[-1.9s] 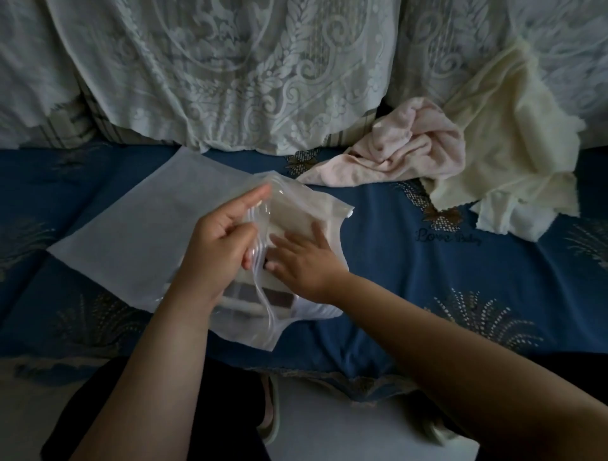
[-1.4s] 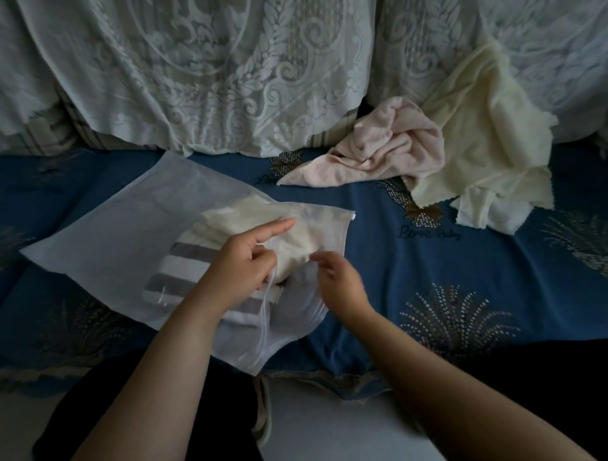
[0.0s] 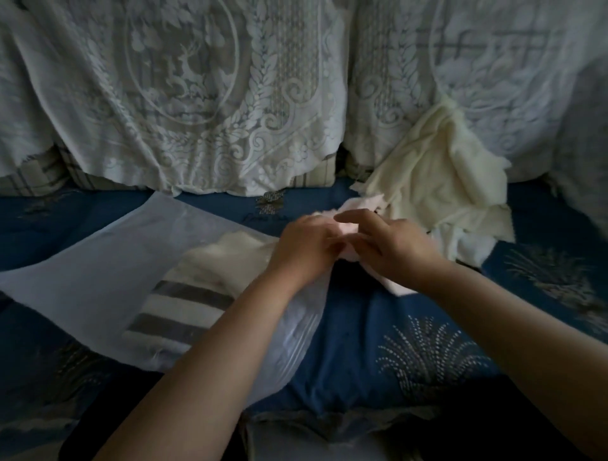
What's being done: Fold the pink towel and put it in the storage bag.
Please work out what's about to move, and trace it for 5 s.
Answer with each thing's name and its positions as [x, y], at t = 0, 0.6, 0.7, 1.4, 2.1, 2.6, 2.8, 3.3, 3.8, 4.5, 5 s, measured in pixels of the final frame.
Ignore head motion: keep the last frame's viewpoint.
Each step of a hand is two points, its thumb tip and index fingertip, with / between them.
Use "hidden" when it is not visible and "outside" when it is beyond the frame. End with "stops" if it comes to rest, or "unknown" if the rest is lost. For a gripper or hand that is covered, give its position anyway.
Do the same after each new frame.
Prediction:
pink towel: [361, 233] [396, 277] [399, 295] [414, 332] [412, 354] [418, 345] [425, 349] [425, 351] [448, 357] [408, 258] [425, 247]
left hand: [344, 240]/[341, 223] [315, 146]/[324, 143] [315, 173]/[314, 177] [402, 253]/[398, 262] [417, 301]/[427, 313] [429, 297]/[441, 309] [436, 297]/[451, 309] [441, 290]/[451, 298] [468, 265]/[468, 270] [320, 117]/[324, 125] [298, 119]/[296, 123]
right hand: [353, 238]/[338, 212] [447, 321]/[478, 321] [448, 351]/[474, 346] [463, 269]/[430, 281] [434, 270]/[425, 263] [458, 269]/[424, 266] [478, 257]/[424, 268] [484, 264]/[493, 264] [473, 269]/[475, 272] [515, 299]/[511, 295] [596, 168]/[588, 160]

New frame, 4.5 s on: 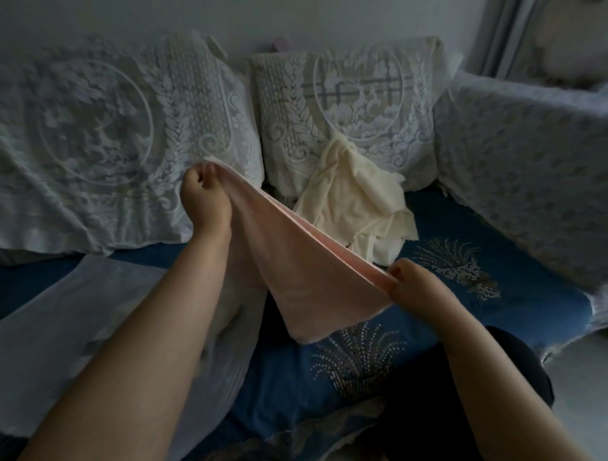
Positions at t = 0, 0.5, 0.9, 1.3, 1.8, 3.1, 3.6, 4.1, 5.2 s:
translucent zip storage bag: [85, 333] [85, 333] [85, 333] [85, 333] [85, 333] [85, 333] [115, 350] [81, 354] [99, 353]
pink towel: [304, 266] [321, 252] [330, 195] [344, 302] [336, 286] [312, 303] [309, 331] [219, 371] [150, 399]
left hand: [206, 166]/[214, 171] [196, 169]/[199, 172] [210, 194]/[213, 193] [267, 301]/[263, 323] [337, 322]/[329, 286] [238, 368]/[223, 323] [201, 375]/[194, 347] [173, 327]/[167, 334] [162, 342]/[159, 360]
right hand: [389, 281]/[387, 279] [406, 175]/[398, 170] [426, 198]/[409, 196] [451, 273]/[454, 283] [396, 272]/[426, 267] [337, 335]/[321, 308] [322, 350]/[311, 319] [256, 379]/[234, 353] [171, 370]/[165, 344]

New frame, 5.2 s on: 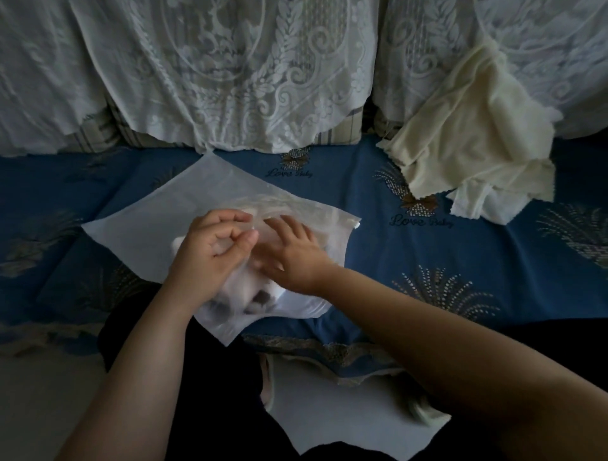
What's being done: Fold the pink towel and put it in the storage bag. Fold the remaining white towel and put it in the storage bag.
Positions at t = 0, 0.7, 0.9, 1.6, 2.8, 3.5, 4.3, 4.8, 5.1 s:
pink towel: [242, 280] [223, 250] stops
cream towel: [477, 128] [477, 128] [477, 128] [479, 159] [417, 191] [393, 187] [445, 237] [448, 237] [443, 229]
thin white towel: [487, 203] [487, 203] [491, 199] [466, 250] stops
left hand: [260, 234]/[255, 249] [409, 221]/[403, 217] [405, 222]/[400, 221] [414, 226]/[412, 225] [405, 117]/[367, 115] [332, 84]/[326, 87] [444, 119]/[459, 127] [470, 111]/[472, 126] [474, 87]/[474, 133]
right hand: [258, 263]/[255, 240] [443, 217]/[447, 210] [459, 212]/[460, 214] [455, 203]/[452, 184] [536, 190]/[528, 196] [501, 184]/[500, 189] [462, 185]/[435, 167] [464, 150]/[491, 141] [475, 127]/[509, 128]

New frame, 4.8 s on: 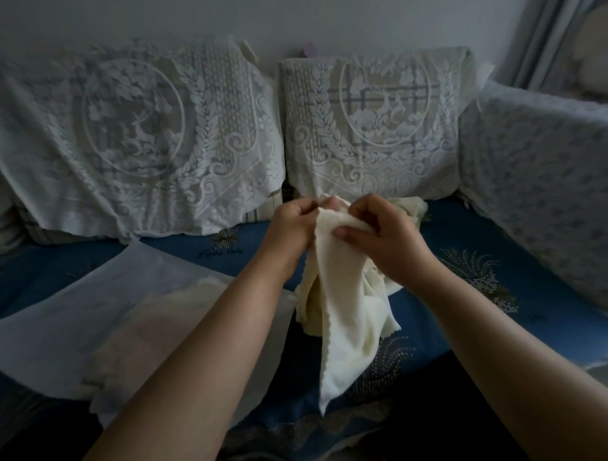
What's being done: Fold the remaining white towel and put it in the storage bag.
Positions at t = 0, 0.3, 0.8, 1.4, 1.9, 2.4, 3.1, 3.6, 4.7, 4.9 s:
cream towel: [347, 295] [342, 288] [341, 275] [327, 247] [327, 280] [333, 214] [338, 288] [345, 288] [338, 247] [309, 279]
left hand: [336, 202]/[341, 211] [332, 189]/[344, 215] [281, 136]/[288, 144] [273, 144]/[276, 152] [262, 152]/[263, 159] [238, 138]/[250, 144] [265, 238]/[251, 242] [328, 335]/[333, 289] [315, 222]/[336, 227] [291, 249]/[315, 254]
right hand: [336, 230]/[351, 223] [340, 214]/[362, 213] [372, 290]/[373, 282] [380, 279]/[393, 267] [381, 287]/[394, 271] [432, 158]/[438, 136] [403, 270]/[409, 270] [378, 292]/[396, 294] [317, 289]/[340, 240] [333, 288]/[321, 270]

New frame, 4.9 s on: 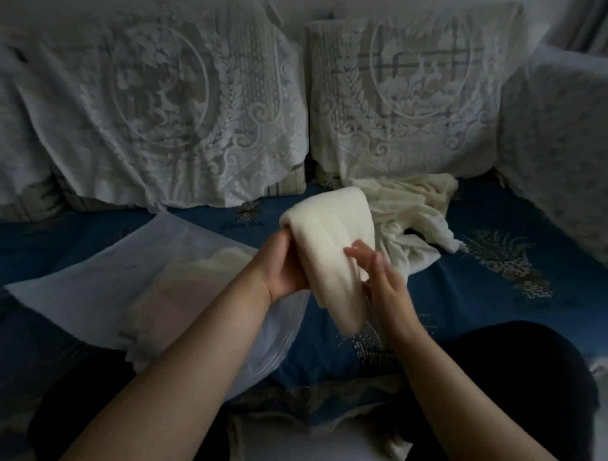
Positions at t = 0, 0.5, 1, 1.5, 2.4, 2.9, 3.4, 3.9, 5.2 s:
translucent zip storage bag: [166, 295] [166, 295] [152, 291] [153, 289] [176, 299] [186, 300] [188, 293] [197, 293] [215, 282]
gray and white striped towel: hidden hidden hidden hidden [249, 356] [238, 344] [215, 322] [194, 301] [194, 301]
pink towel: [171, 309] [171, 309] [171, 309] [171, 309] [171, 309] [212, 331] [120, 282] [148, 283] [148, 283]
cream towel: [333, 247] [332, 324] [279, 347] [249, 350] [270, 292] [246, 281] [191, 248] [196, 245] [196, 245]
thin white towel: [407, 252] [407, 252] [407, 252] [407, 252] [407, 252] [407, 252] [407, 252] [407, 252] [370, 343]
left hand: [314, 218]/[339, 225] [300, 292]/[300, 274] [225, 265]/[225, 258] [235, 258]/[228, 269] [266, 277]/[267, 272] [242, 272]/[247, 275] [213, 245]/[216, 258] [229, 246]/[237, 233] [331, 315]/[338, 315]
right hand: [358, 257]/[345, 240] [337, 329]/[354, 294] [313, 354]/[315, 315] [280, 343]/[275, 313] [275, 292]/[285, 297] [243, 297]/[250, 300] [192, 295]/[192, 277] [293, 319]/[294, 326] [385, 315]/[395, 316]

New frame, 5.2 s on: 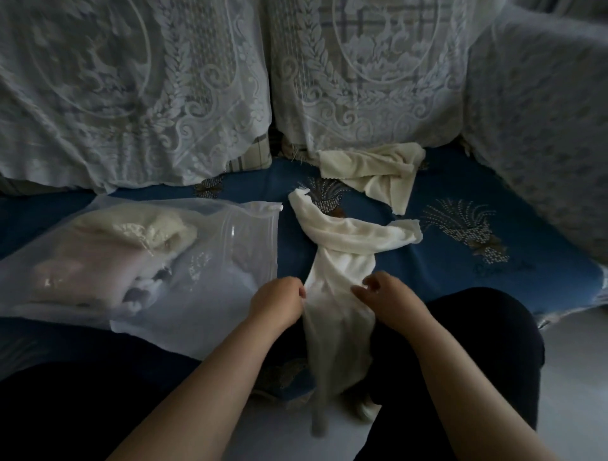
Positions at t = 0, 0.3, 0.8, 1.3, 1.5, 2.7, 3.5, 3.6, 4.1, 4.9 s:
thin white towel: [337, 318] [333, 313] [332, 313] [334, 309] [336, 269] [334, 200] [364, 269] [360, 261] [325, 265] [262, 316]
left hand: [296, 294]/[304, 293] [317, 279]/[303, 271] [311, 262]/[313, 278] [310, 229]/[317, 245] [289, 179]/[297, 197] [278, 104]/[272, 86] [295, 261]/[289, 261] [299, 241]/[286, 225] [281, 261]/[285, 249] [217, 323]/[223, 266]
right hand: [350, 290]/[361, 290] [323, 283]/[344, 268] [361, 276]/[362, 265] [362, 265]/[365, 278] [397, 230]/[394, 234] [423, 149]/[423, 149] [424, 236]/[432, 252] [416, 222]/[424, 219] [348, 278]/[335, 260] [259, 279]/[263, 270]

